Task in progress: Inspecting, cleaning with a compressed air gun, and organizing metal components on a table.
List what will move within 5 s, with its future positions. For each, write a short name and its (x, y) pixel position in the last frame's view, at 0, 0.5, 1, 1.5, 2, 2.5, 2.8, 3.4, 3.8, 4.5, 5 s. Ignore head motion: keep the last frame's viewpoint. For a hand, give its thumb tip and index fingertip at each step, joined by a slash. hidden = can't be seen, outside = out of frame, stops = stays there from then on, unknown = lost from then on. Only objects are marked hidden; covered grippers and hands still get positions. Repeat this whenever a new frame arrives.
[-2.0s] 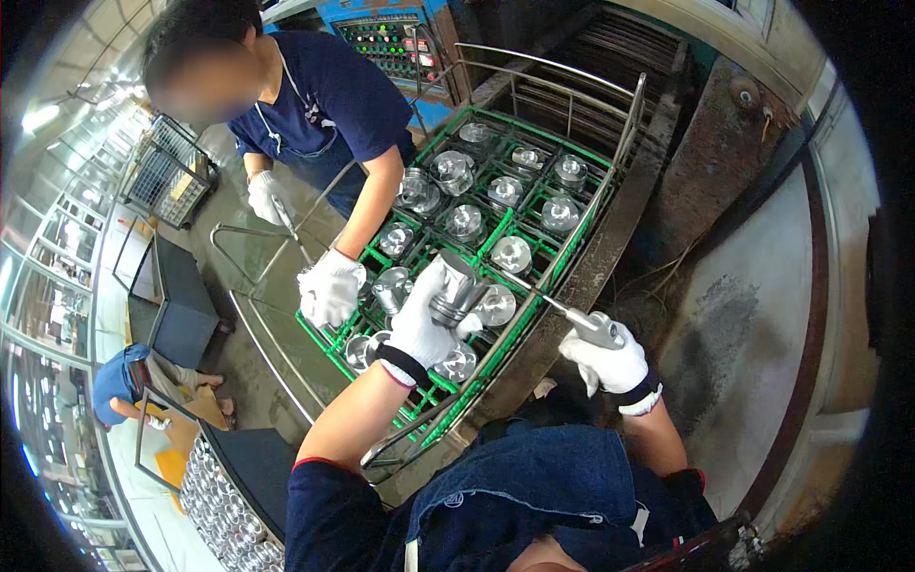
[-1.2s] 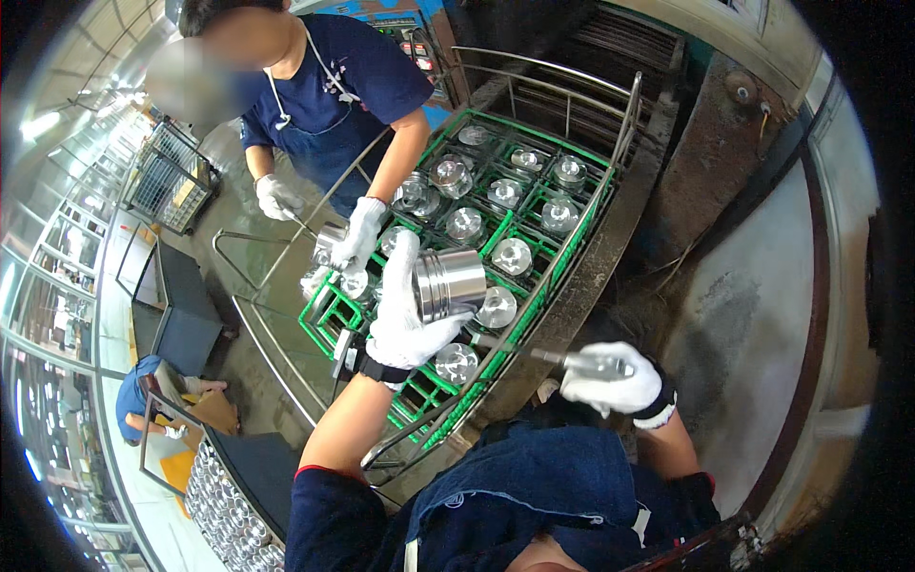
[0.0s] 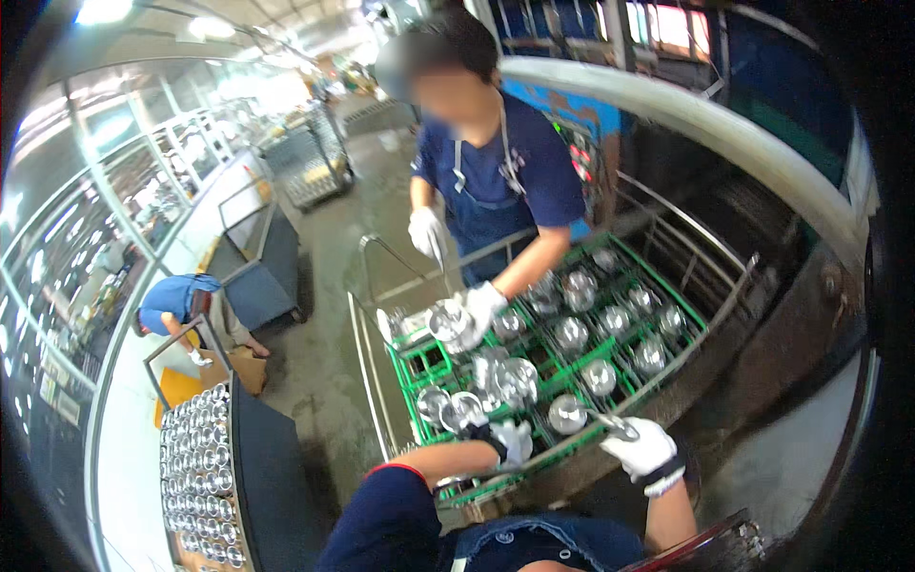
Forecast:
compressed air gun with long nozzle: (615, 425) (613, 452) (627, 460) (639, 468) (630, 471) (584, 452) (598, 444) (625, 450) (616, 476) (636, 480) (624, 488)
shiny metal piston: (518, 433) (519, 432) (555, 422) (552, 385) (538, 378) (538, 391) (536, 394) (533, 391) (535, 392) (540, 404) (532, 398)
left hand: (522, 442)/(516, 426) (527, 441)/(524, 430) (542, 433)/(551, 372) (531, 426)/(531, 347) (511, 365)/(528, 343) (528, 381)/(532, 340) (523, 382)/(534, 356) (514, 360)/(537, 370) (522, 374)/(540, 377) (517, 432)/(526, 361) (515, 386)/(526, 355)
right hand: (597, 453)/(608, 453) (593, 477)/(599, 480) (604, 480)/(609, 482) (608, 492)/(608, 486) (601, 493)/(600, 487) (566, 472)/(561, 456) (578, 470)/(575, 468) (597, 469)/(596, 469) (596, 488)/(596, 492) (612, 494)/(608, 496) (604, 504)/(603, 505)

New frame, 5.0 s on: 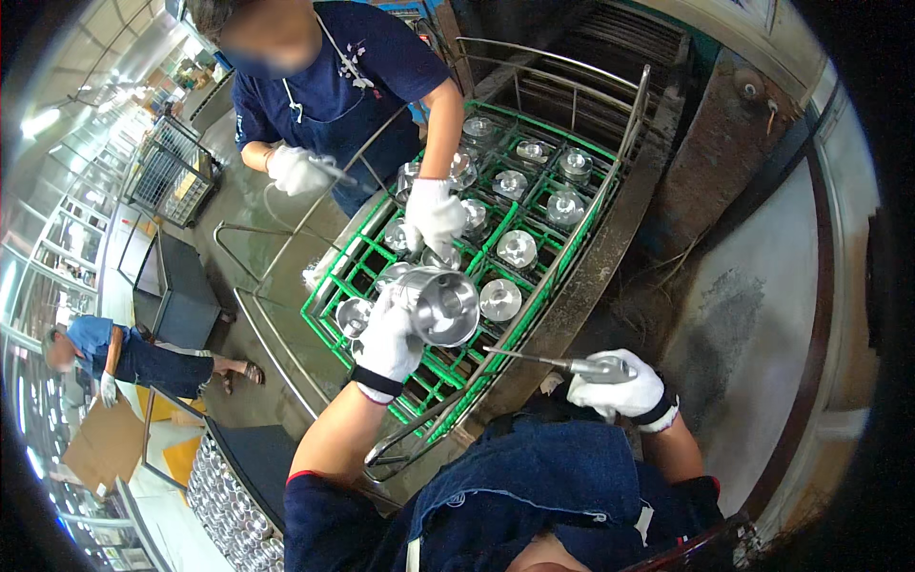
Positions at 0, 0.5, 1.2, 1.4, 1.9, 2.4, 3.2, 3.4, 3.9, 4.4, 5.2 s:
compressed air gun with long nozzle: (592, 368) (592, 369) (550, 322) (540, 325) (513, 312) (483, 308) (564, 329) (612, 297) (653, 267) (664, 291) (626, 243)
shiny metal piston: (445, 307) (469, 346) (461, 353) (461, 353) (461, 353) (461, 353) (461, 353) (461, 353) hidden hidden hidden
shiny metal piston: (500, 299) (500, 299) (500, 299) (500, 299) (500, 299) (500, 299) (500, 299) (500, 299) (498, 300) (487, 303) (499, 210)
left hand: (421, 302)/(422, 263) (446, 341)/(455, 331) (374, 348)/(353, 316) (348, 408)/(302, 374) (435, 462)/(377, 428) (440, 456)/(389, 426) (434, 453)/(380, 449) (508, 417)/(496, 423) (508, 280)/(484, 285) (492, 306)/(475, 305) (522, 231)/(448, 186)
right hand: (576, 393)/(577, 392) (580, 389)/(576, 379) (534, 345)/(534, 332) (519, 348)/(524, 347) (505, 336)/(506, 325) (473, 331)/(482, 332) (556, 347)/(564, 345) (609, 316)/(613, 312) (652, 287)/(656, 285) (661, 305)/(664, 300) (621, 259)/(619, 259)

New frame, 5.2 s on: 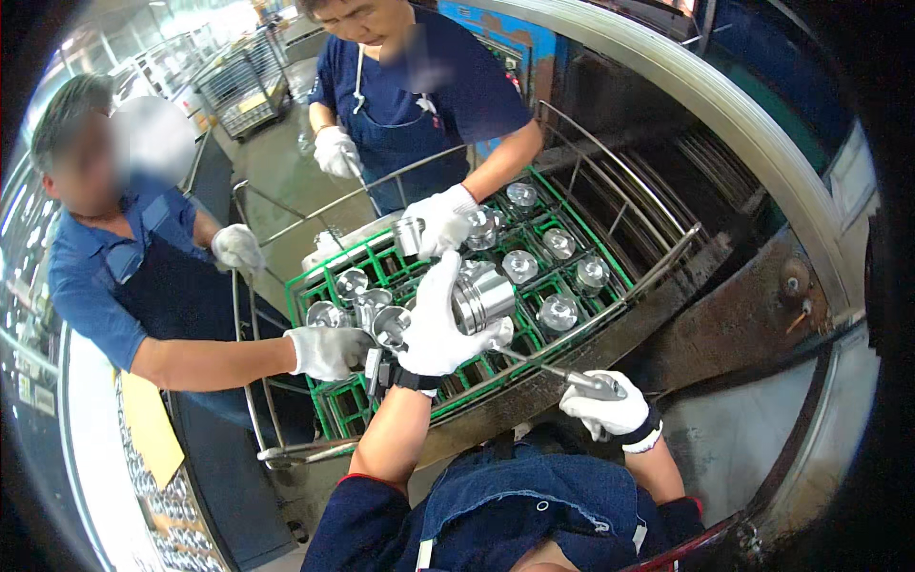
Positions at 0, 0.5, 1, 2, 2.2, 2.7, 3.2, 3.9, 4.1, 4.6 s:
compressed air gun with long nozzle: (586, 382) (585, 386) (595, 354) (574, 354) (566, 358) (573, 358) (603, 354) (586, 363) (588, 338) (561, 347)
shiny metal piston: (482, 299) (468, 294) (472, 297) (462, 301) (462, 303) (462, 305) (471, 303) (473, 296) (473, 307) (411, 340)
left hand: (497, 326)/(449, 254) (482, 318)/(440, 262) (449, 294)/(457, 262) (432, 276)/(464, 274) (434, 277)/(469, 275) (440, 280)/(462, 279) (483, 320)/(427, 261) (473, 316)/(444, 264) (451, 295)/(449, 283) (399, 342)/(392, 341)
right hand: (572, 395)/(573, 391) (570, 398)/(570, 397) (579, 378)/(576, 379) (563, 372)/(559, 366) (552, 376)/(550, 371) (561, 376)/(561, 372) (587, 368)/(587, 368) (574, 379)/(575, 379) (569, 363)/(571, 362) (553, 369)/(558, 368)

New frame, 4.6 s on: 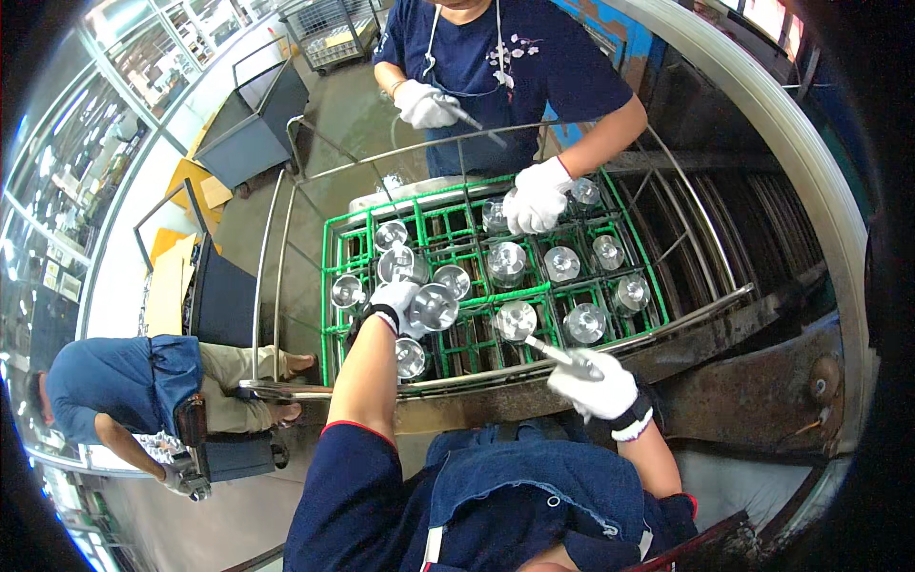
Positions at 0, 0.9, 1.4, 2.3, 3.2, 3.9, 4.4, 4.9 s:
compressed air gun with long nozzle: (570, 362) (441, 273) (456, 316) (635, 429) (637, 406) (616, 398) (602, 387) (586, 364)
shiny metal piston: (433, 306) (414, 303) stops
shiny metal piston: (515, 320) (515, 320) (516, 320) (517, 319) (544, 285) (522, 284) (501, 270) (517, 297)
left hand: (420, 306)/(414, 303) (462, 357)/(445, 374) (456, 359)/(442, 370) (517, 338)/(524, 309) (546, 325)/(529, 241) (525, 323)/(508, 241) (481, 247)/(503, 222) (515, 300)/(526, 249)
right hand: (554, 382)/(561, 382) (436, 291)/(454, 281) (461, 336)/(474, 326) (617, 457)/(624, 454) (617, 421)/(615, 417) (590, 418)/(588, 413) (577, 404)/(577, 403) (561, 386)/(560, 388)

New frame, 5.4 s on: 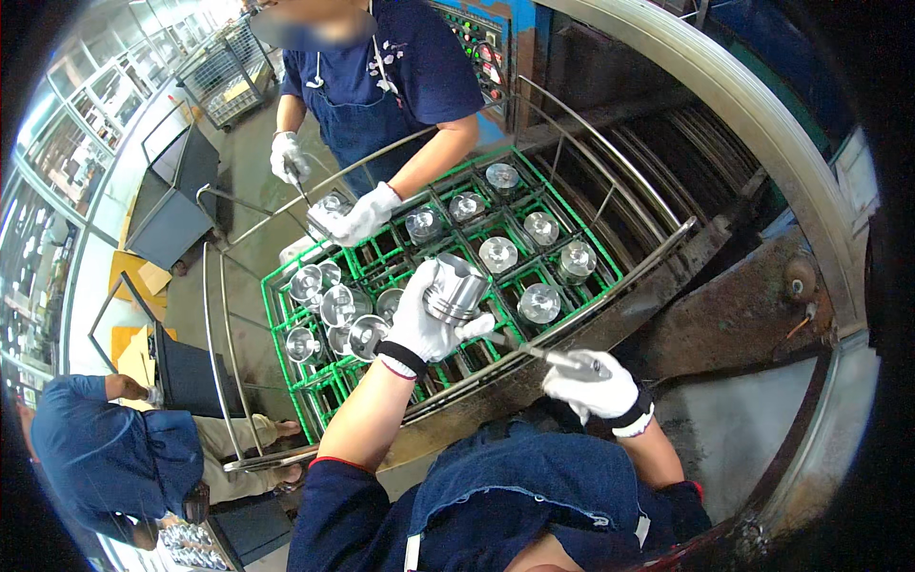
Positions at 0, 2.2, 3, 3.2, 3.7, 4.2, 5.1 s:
compressed air gun with long nozzle: (569, 362) (571, 362) (554, 341) (588, 339) (630, 371) (654, 386) (632, 352)
shiny metal piston: (456, 290) (432, 301) (430, 297) stops
shiny metal piston: (539, 303) (539, 303) (539, 303) (539, 303) (536, 304) (537, 293) (519, 290)
left hand: (429, 261)/(455, 265) (430, 332)/(419, 310) (417, 271)/(393, 263) (445, 280)/(414, 255) (555, 317)/(547, 279) (551, 310)/(540, 279) (521, 327)/(507, 254)
right hand: (552, 384)/(553, 378) (557, 386)/(568, 381) (536, 376)/(547, 371) (571, 374)/(575, 371) (624, 384)/(624, 380) (639, 401)/(638, 402) (611, 375)/(610, 376)

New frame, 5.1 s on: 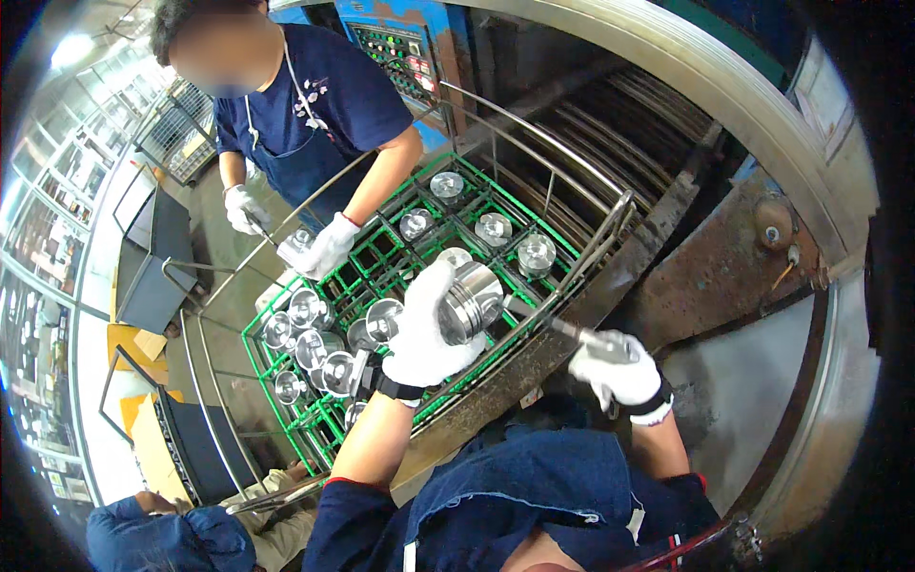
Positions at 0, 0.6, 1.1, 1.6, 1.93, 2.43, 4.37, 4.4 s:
compressed air gun with long nozzle: (598, 342) (571, 356) (538, 339) (563, 352) (561, 343) (577, 370) (601, 363) (598, 374)
shiny metal piston: (469, 302) (437, 299) (450, 313) (432, 296) (435, 296) (426, 288) (473, 315) (475, 314)
left hand: (478, 338)/(446, 270) (406, 292)/(418, 254) (445, 304)/(445, 261) (406, 274)/(432, 268) (412, 273)/(435, 272) (446, 304)/(405, 257) (465, 313)/(469, 311) (462, 312)/(467, 312)
right hand: (578, 369)/(579, 370) (553, 382)/(546, 369) (527, 369)/(520, 363) (548, 367)/(549, 366) (540, 361)/(537, 347) (562, 387)/(562, 382) (584, 387)/(590, 387) (583, 392)/(589, 391)

